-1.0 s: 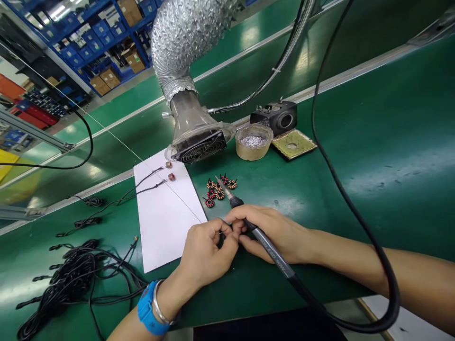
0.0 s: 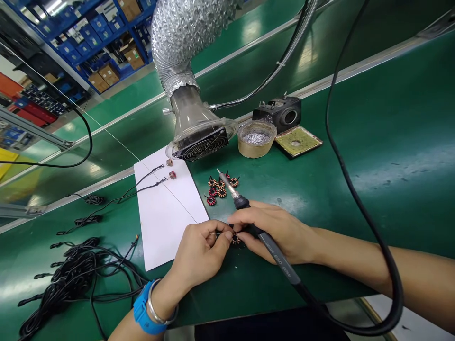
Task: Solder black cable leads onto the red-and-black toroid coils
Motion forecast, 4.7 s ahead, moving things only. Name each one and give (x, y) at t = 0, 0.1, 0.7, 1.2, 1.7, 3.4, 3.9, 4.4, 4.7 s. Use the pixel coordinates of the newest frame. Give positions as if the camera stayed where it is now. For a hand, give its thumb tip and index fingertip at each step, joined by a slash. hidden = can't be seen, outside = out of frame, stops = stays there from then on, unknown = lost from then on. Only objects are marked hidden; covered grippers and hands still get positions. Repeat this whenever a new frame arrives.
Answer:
soldering iron: (263, 237) (263, 238) (258, 253) (280, 241) (261, 244) hidden hidden (205, 272) (200, 282)
bundled black cable: hidden hidden hidden hidden hidden hidden (46, 314) (112, 284) (26, 337)
thin solder wire: (176, 198) (173, 200) (172, 202) (179, 200) (184, 197) (82, 213) outside (87, 210) outside
left hand: (230, 232)/(231, 238) (225, 232)/(226, 238) (222, 238)/(224, 248) (239, 252)/(234, 251) (220, 248)/(235, 245) (109, 256)/(118, 249) outside (87, 297)/(99, 290) (9, 337)/(21, 324)
right hand: (245, 232)/(231, 227) (245, 231)/(231, 229) (251, 250)/(231, 251) (257, 234)/(241, 232) (245, 234)/(228, 233) unknown

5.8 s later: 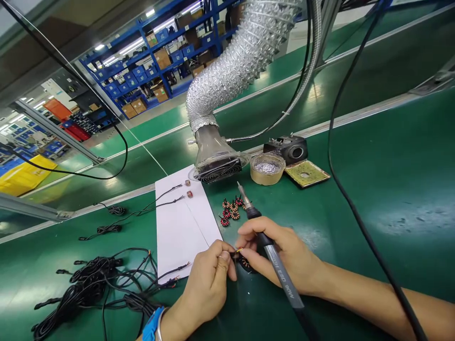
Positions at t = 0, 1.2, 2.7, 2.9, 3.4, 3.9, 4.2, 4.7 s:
soldering iron: (270, 249) (270, 251) (267, 270) (270, 273) (318, 273) (324, 259) (323, 258) (323, 262)
thin solder wire: (188, 208) (193, 208) (186, 222) (183, 219) (187, 222) stops
left hand: (228, 251)/(237, 262) (230, 250)/(229, 263) (244, 275)/(241, 284) (241, 268)/(236, 274) (238, 261)/(237, 267) stops
right hand: (245, 250)/(239, 236) (244, 256)/(240, 243) (245, 267)/(234, 266) (246, 262)/(233, 262) (285, 256)/(269, 228) (286, 253)/(279, 253) (285, 254)/(276, 254) (285, 258)/(277, 257)

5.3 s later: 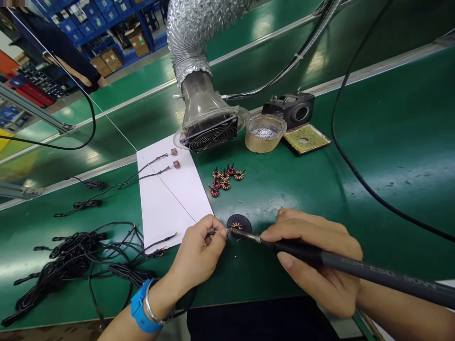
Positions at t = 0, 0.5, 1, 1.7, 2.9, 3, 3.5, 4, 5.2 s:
soldering iron: (327, 260) (332, 261) (333, 259) (259, 254) (257, 257) (258, 260) (260, 244) (311, 262) (349, 270)
left hand: (224, 229)/(223, 239) (224, 229)/(223, 240) (225, 229)/(223, 240) (226, 229)/(222, 243) (233, 232)/(229, 250) (234, 232)/(229, 249) (227, 231)/(225, 241) (228, 232)/(226, 239) (227, 235)/(227, 240)
right hand: (284, 253)/(265, 245) (293, 257)/(272, 244) (292, 251)/(272, 239) (239, 238)/(222, 239) (246, 243)/(220, 239) (247, 244)/(224, 244) (243, 230)/(224, 225) (270, 236)/(257, 221) (303, 263)/(285, 249)

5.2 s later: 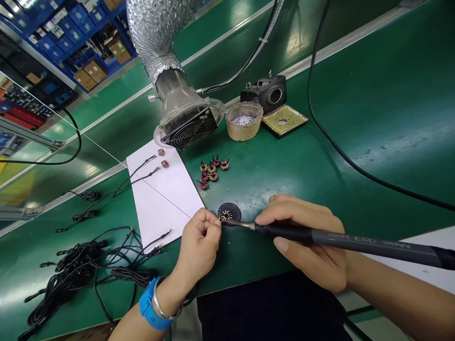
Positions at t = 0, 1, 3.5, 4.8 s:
soldering iron: (316, 237) (324, 239) hidden (317, 223)
bundled black cable: (132, 276) (134, 273) (126, 295) (131, 278)
left hand: (218, 225)/(218, 230) (218, 224)/(218, 230) (227, 215)/(226, 223) (224, 211)/(223, 222)

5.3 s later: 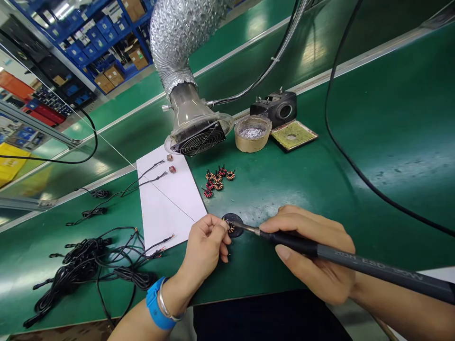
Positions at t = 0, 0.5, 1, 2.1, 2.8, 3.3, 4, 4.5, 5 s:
soldering iron: (320, 250) (324, 251) (327, 247) (257, 231) (250, 206) (243, 219) (246, 216) (246, 219) (248, 216)
red-and-black toroid coil: (229, 226) (229, 226) (229, 226) (231, 225) (224, 222) (230, 221) (237, 220) stops
bundled black cable: (135, 277) (135, 276) (135, 274) (131, 278) (109, 284) (121, 277) (125, 276) (125, 278) (120, 277)
thin solder wire: (169, 200) (169, 198) (167, 196) (178, 195) (177, 197) stops
left hand: (227, 221)/(226, 232) (227, 221)/(226, 232) (227, 220)/(226, 231) (228, 237)/(225, 220) (210, 224)/(211, 223) (212, 230)/(218, 231) (215, 230)/(220, 233) (214, 225)/(218, 230) (215, 223)/(217, 230)
right hand: (281, 246)/(266, 234) (285, 245)/(269, 234) (287, 240)/(271, 228) (240, 227)/(232, 224) (227, 217)/(221, 205) (226, 222)/(213, 218) (229, 227)/(215, 211) (231, 233)/(215, 218) (225, 225)/(214, 212)

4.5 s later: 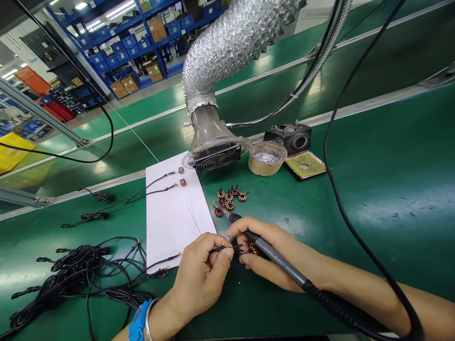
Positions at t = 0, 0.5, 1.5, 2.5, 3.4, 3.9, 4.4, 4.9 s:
soldering iron: (264, 246) (268, 243) (270, 244) (265, 239) (276, 264) (225, 231) (197, 213) (179, 202)
bundled black cable: (131, 298) (126, 297) (126, 298) (127, 297) (124, 304) (119, 299) (116, 295) (76, 226)
left hand: (229, 248)/(231, 254) (230, 246)/(230, 254) (230, 252)/(232, 253) (223, 252)/(229, 256) (227, 248)/(230, 261) (145, 268)/(163, 260) (96, 301)/(104, 286) (76, 224)/(76, 219)
right hand: (247, 259)/(231, 241) (241, 250)/(231, 233) (243, 249)/(232, 231) (246, 259)/(230, 223) (249, 252)/(238, 254) unknown

